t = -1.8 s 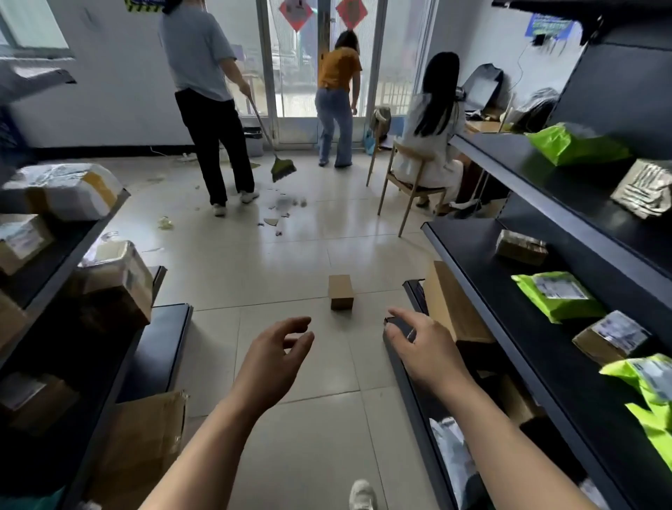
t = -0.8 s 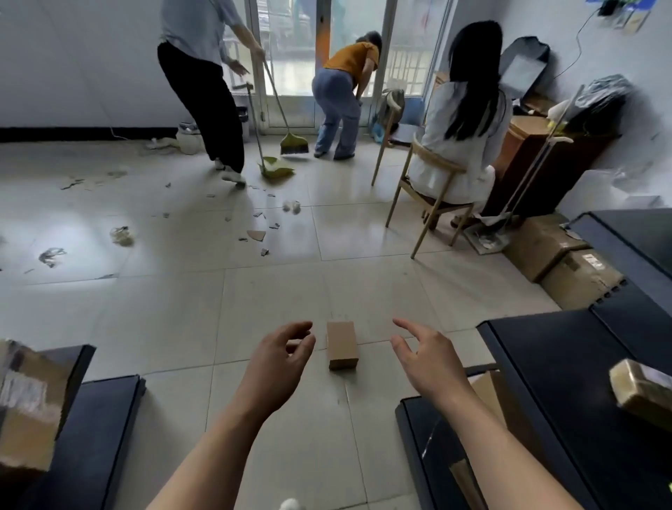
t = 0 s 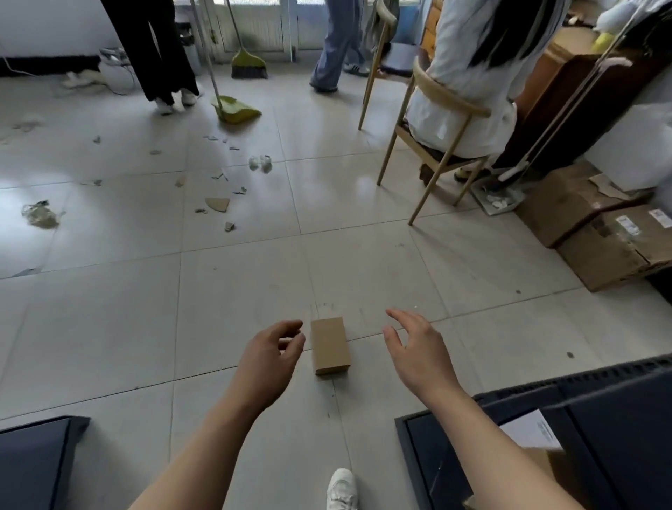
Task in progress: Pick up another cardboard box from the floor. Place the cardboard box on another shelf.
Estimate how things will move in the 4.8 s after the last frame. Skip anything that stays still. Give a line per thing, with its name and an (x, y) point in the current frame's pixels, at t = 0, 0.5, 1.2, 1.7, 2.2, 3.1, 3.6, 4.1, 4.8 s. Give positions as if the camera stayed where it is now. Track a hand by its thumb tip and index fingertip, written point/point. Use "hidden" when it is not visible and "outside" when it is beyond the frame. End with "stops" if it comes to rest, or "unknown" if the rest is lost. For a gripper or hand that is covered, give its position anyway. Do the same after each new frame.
small brown cardboard box with white shipping label: (331, 346) (331, 346) (331, 346) (329, 344) (330, 332) (334, 266) (328, 228) (292, 231) (199, 216)
left hand: (301, 333)/(303, 319) (316, 313)/(317, 305) (322, 340)/(319, 330) (323, 350)/(318, 333) (322, 336)/(318, 317) (321, 262)/(312, 231) (302, 218)/(289, 171) (249, 219)/(234, 157) (137, 249)/outside
right hand: (387, 323)/(386, 305) (369, 306)/(369, 297) (340, 338)/(343, 328) (335, 345)/(338, 330) (337, 331)/(340, 316) (344, 255)/(353, 228) (341, 204)/(355, 165) (300, 199)/(322, 147) (197, 225)/(295, 4)

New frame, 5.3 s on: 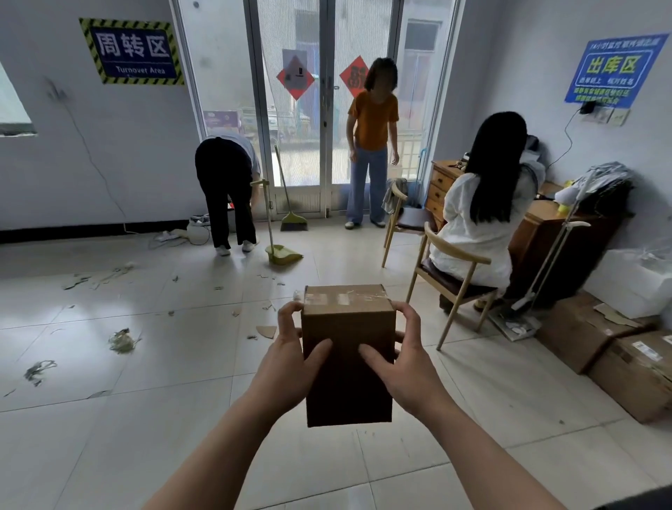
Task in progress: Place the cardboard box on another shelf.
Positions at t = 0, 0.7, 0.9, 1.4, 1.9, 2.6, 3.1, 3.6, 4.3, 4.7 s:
small brown cardboard box with white shipping label: (349, 354) (330, 349) (330, 349) (333, 346) (335, 338) (326, 321) (320, 328) (337, 357) (360, 395) (358, 350)
left hand: (328, 337)/(306, 304) (316, 355)/(295, 302) (318, 366)/(296, 300) (317, 349)/(307, 327) (317, 343)/(306, 345) (347, 354)/(303, 338) (352, 354)/(297, 315) (344, 407)/(321, 324) (324, 451)/(351, 355) (315, 373)/(325, 326)
right hand: (359, 343)/(390, 298) (354, 349)/(360, 302) (353, 366)/(351, 311) (358, 377)/(357, 328) (354, 372)/(359, 339) (376, 337)/(355, 311) (366, 349)/(344, 321) (369, 361)/(333, 321) (396, 410)/(342, 324) (374, 385)/(366, 301)

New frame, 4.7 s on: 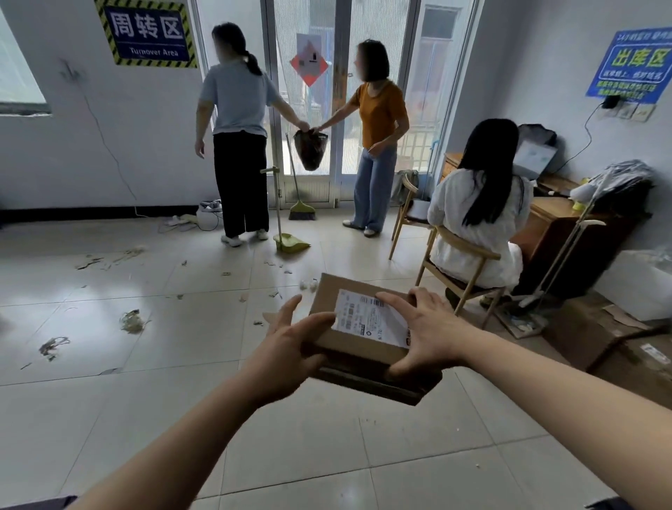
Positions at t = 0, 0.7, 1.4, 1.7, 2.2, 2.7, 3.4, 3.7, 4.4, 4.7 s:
small brown cardboard box with white shipping label: (370, 336) (345, 335) (343, 334) (343, 342) (331, 356) (259, 369) outside hidden hidden hidden
left hand: (326, 356)/(337, 312) (322, 323)/(306, 280) (337, 353)/(308, 283) (334, 368)/(306, 297) (312, 385)/(294, 320) (247, 407)/(207, 344) unknown
right hand: (385, 371)/(379, 289) (356, 330)/(368, 289) (369, 321)/(365, 290) (373, 338)/(370, 300) (362, 359)/(361, 318) (288, 360)/(278, 318) outside unknown

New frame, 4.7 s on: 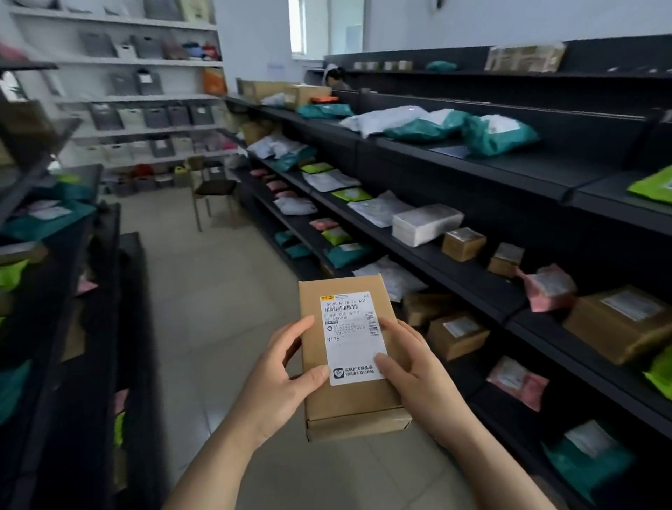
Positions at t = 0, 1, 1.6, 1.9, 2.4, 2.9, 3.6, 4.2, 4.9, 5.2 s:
small brown cardboard box with white shipping label: (352, 355) (286, 236) (218, 199) (195, 190) (185, 177) (187, 156) (176, 138) (182, 133) (186, 127) (176, 123)
left hand: (328, 370)/(313, 316) (273, 245)/(258, 223) (205, 204)/(195, 187) (183, 194)/(175, 178) (175, 180)/(167, 167) (179, 158)/(171, 147) (168, 139)/(164, 130) (176, 133)/(172, 126) (181, 127)/(176, 122) (170, 123)/(165, 117)
right hand: (379, 353)/(376, 313) (299, 229)/(292, 210) (230, 195)/(225, 180) (206, 185)/(203, 173) (195, 172)/(192, 161) (195, 152)/(192, 144) (183, 137)/(182, 129) (188, 130)/(187, 124) (191, 124)/(190, 120) (180, 121)/(179, 116)

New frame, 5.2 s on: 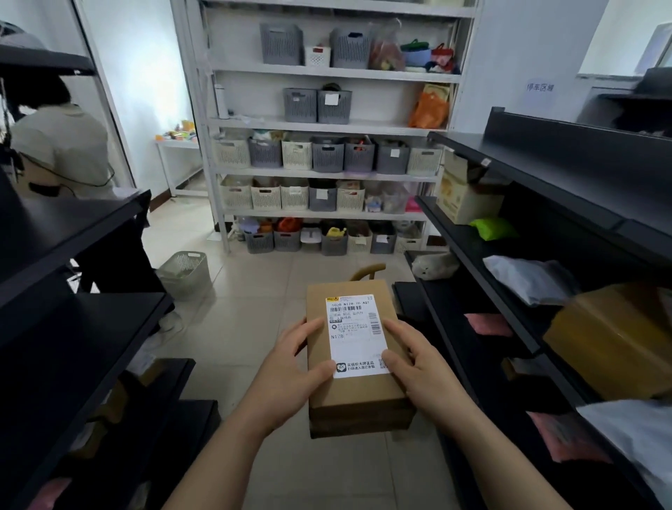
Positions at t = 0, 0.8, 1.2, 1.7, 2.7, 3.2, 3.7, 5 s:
small brown cardboard box with white shipping label: (358, 356) (319, 243) (339, 209) (344, 201) (350, 178) (391, 167) (423, 151) (513, 134)
left hand: (333, 358)/(322, 310) (303, 239)/(301, 217) (328, 205)/(322, 188) (334, 197)/(331, 183) (341, 171)/(346, 161) (382, 162)/(389, 152) (415, 146)/(425, 137) (510, 121)/(522, 117)
right hand: (382, 347)/(382, 309) (330, 233)/(332, 216) (350, 201)/(349, 186) (352, 194)/(353, 182) (355, 173)/(361, 164) (395, 163)/(400, 152) (425, 146)/(435, 138) (523, 119)/(538, 117)

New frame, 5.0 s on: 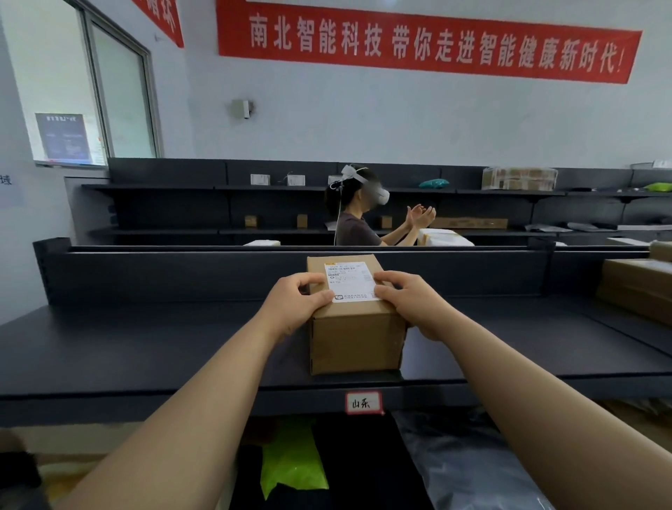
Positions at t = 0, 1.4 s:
left hand: (334, 292)/(326, 275) (306, 262)/(304, 253)
right hand: (375, 284)/(374, 269) (385, 281)/(394, 266)

